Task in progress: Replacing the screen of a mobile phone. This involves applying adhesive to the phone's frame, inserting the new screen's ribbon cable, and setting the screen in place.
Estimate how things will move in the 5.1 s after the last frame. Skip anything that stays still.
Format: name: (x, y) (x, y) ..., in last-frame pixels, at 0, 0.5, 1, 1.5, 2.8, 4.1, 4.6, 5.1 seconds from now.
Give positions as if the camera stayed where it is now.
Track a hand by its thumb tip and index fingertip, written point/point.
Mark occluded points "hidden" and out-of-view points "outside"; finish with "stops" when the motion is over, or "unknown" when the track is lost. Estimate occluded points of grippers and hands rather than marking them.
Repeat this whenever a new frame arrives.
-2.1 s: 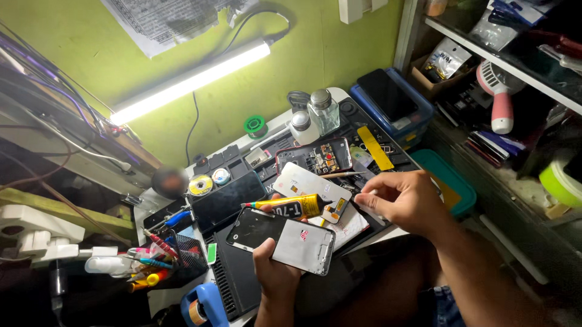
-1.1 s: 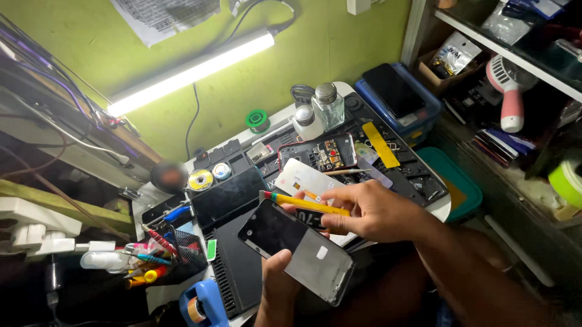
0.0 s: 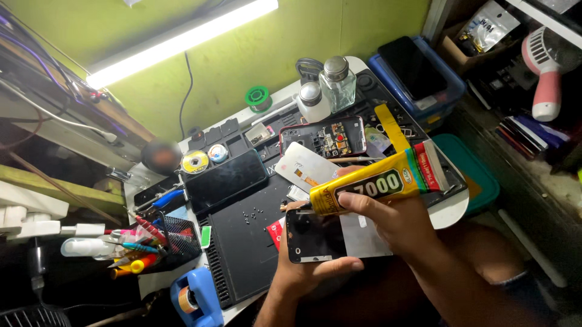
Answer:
black and silver phone frame: (340, 235) (336, 239) (334, 239) (334, 240) (335, 241) (335, 249) (300, 224) (298, 223)
yellow T-7000 glue tube: (376, 184) (355, 195) (353, 199) (352, 200) (356, 199) (366, 204) (356, 215) (352, 217)
left hand: (357, 264)/(320, 207) (356, 256)/(326, 203) (354, 258)/(326, 201) (352, 259)/(322, 203) (352, 262)/(315, 205) (349, 268)/(314, 208) stops
right hand: (344, 194)/(342, 178) (318, 211)/(328, 183) (317, 212)/(324, 183) (317, 212)/(325, 187) (321, 209)/(330, 184) (334, 221)/(335, 196) (320, 237)/(321, 210) (316, 237)/(315, 204)

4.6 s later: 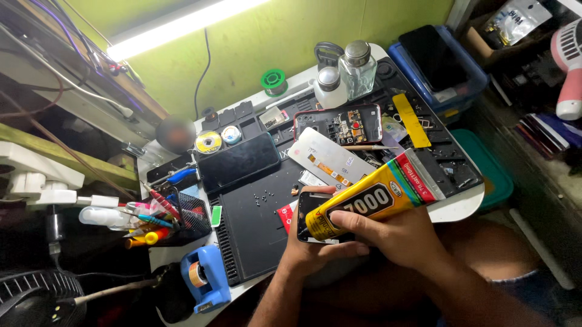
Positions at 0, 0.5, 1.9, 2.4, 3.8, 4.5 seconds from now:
right hand: (335, 217)/(337, 192) (332, 216)/(332, 185) (331, 219)/(331, 181) (332, 223)/(331, 186) (333, 224)/(332, 190) (332, 217)/(335, 184)

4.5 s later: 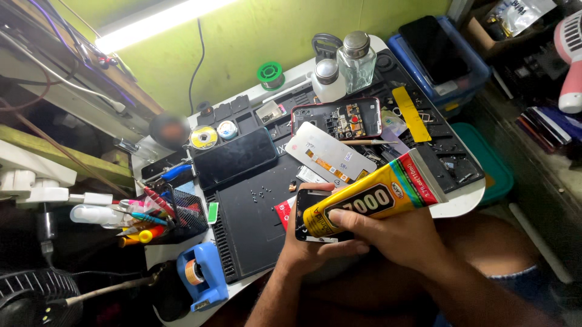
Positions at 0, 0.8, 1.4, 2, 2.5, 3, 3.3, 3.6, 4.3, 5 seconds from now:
black and silver phone frame: (312, 200) (314, 206) (339, 246) (334, 246) (324, 243) (321, 242) (320, 242) (322, 243) hidden hidden
yellow T-7000 glue tube: (371, 197) (402, 166) (395, 175) (401, 174) (373, 193) (370, 194) stops
left hand: (361, 251)/(332, 190) (350, 243)/(287, 192) (315, 195)/(375, 210) (309, 189)/(348, 174) (295, 187)/(334, 172) (299, 184)/(340, 177) stops
right hand: (331, 214)/(333, 181) (386, 163)/(379, 144) (378, 179)/(377, 165) (372, 190)/(369, 170) (340, 218)/(339, 213) (339, 214)/(335, 188) (336, 215)/(337, 189) (337, 215)/(336, 187) (337, 216)/(336, 184) (336, 216)/(336, 182)

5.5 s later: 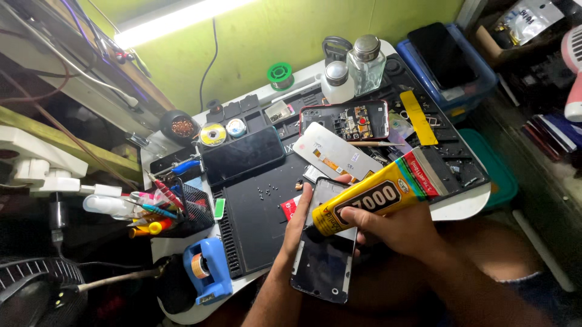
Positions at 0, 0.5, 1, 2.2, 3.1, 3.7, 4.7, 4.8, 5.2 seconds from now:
yellow T-7000 glue tube: (375, 194) (376, 194) (377, 192) (404, 169) (394, 174) stops
right hand: (344, 214)/(344, 183) (345, 212)/(343, 184) (345, 209)/(344, 182) (371, 169)/(385, 151) (359, 175)/(372, 165) (360, 174)/(374, 162) (357, 178)/(370, 175) stops

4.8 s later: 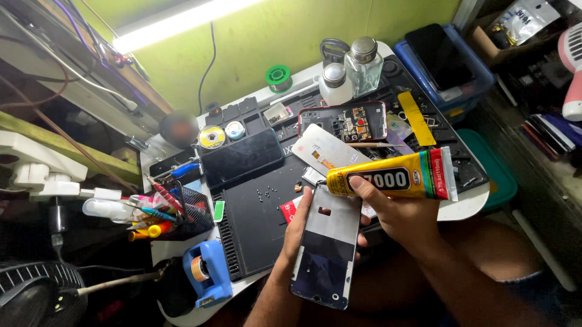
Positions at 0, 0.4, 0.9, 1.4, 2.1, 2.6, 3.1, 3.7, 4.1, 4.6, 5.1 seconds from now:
black and silver phone frame: (328, 243) (328, 243) (328, 243) (332, 222) (324, 187) (332, 192) (353, 208) (350, 230) stops
yellow T-7000 glue tube: (389, 177) (391, 176) (396, 174) (427, 160) (423, 145) (428, 142) (439, 165) (395, 199) stops
left hand: (308, 188)/(362, 202) (308, 188)/(362, 202) (307, 188)/(362, 202) (280, 198)/(304, 164) (245, 226)/(292, 167) (274, 203)/(304, 166) (289, 198)/(322, 172) (297, 203)/(336, 171) stops
right hand: (354, 178)/(367, 172) (355, 176)/(368, 175) (362, 172)/(377, 166) (400, 157)/(412, 132) (442, 138)/(417, 130) (444, 135)/(424, 127) (414, 168)/(435, 138) (355, 203)/(362, 179) (352, 205)/(356, 186) (354, 204)/(358, 185) (353, 201)/(362, 181)

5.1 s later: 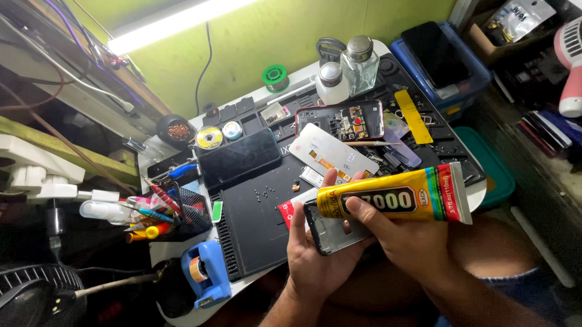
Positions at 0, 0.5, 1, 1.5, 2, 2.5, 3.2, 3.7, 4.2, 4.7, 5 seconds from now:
black and silver phone frame: (349, 230) (350, 229) (351, 228) (320, 197) (332, 213) (332, 214) (331, 214) (332, 213) (332, 213) (329, 210) (319, 199)
yellow T-7000 glue tube: (391, 197) (393, 195) (394, 194) (438, 159) (408, 182) (408, 183) (407, 184) (408, 181) (410, 179) (436, 165) (465, 139)
left hand: (298, 204)/(334, 171) (299, 204)/(334, 172) (299, 203)/(331, 172) (264, 201)/(282, 169) (282, 212)/(324, 168) (280, 212)/(324, 168) (279, 213)/(324, 168) (279, 213)/(324, 168) (281, 211)/(324, 168) (272, 208)/(319, 166) (240, 197)/(296, 162)
right hand: (350, 200)/(359, 180) (352, 198)/(362, 179) (354, 196)/(364, 181) (407, 153)/(430, 136) (366, 184)/(381, 169) (366, 185)/(379, 169) (365, 184)/(377, 166) (367, 182)/(383, 164) (367, 178)/(385, 162) (393, 168)/(411, 151) (472, 130)/(447, 129)

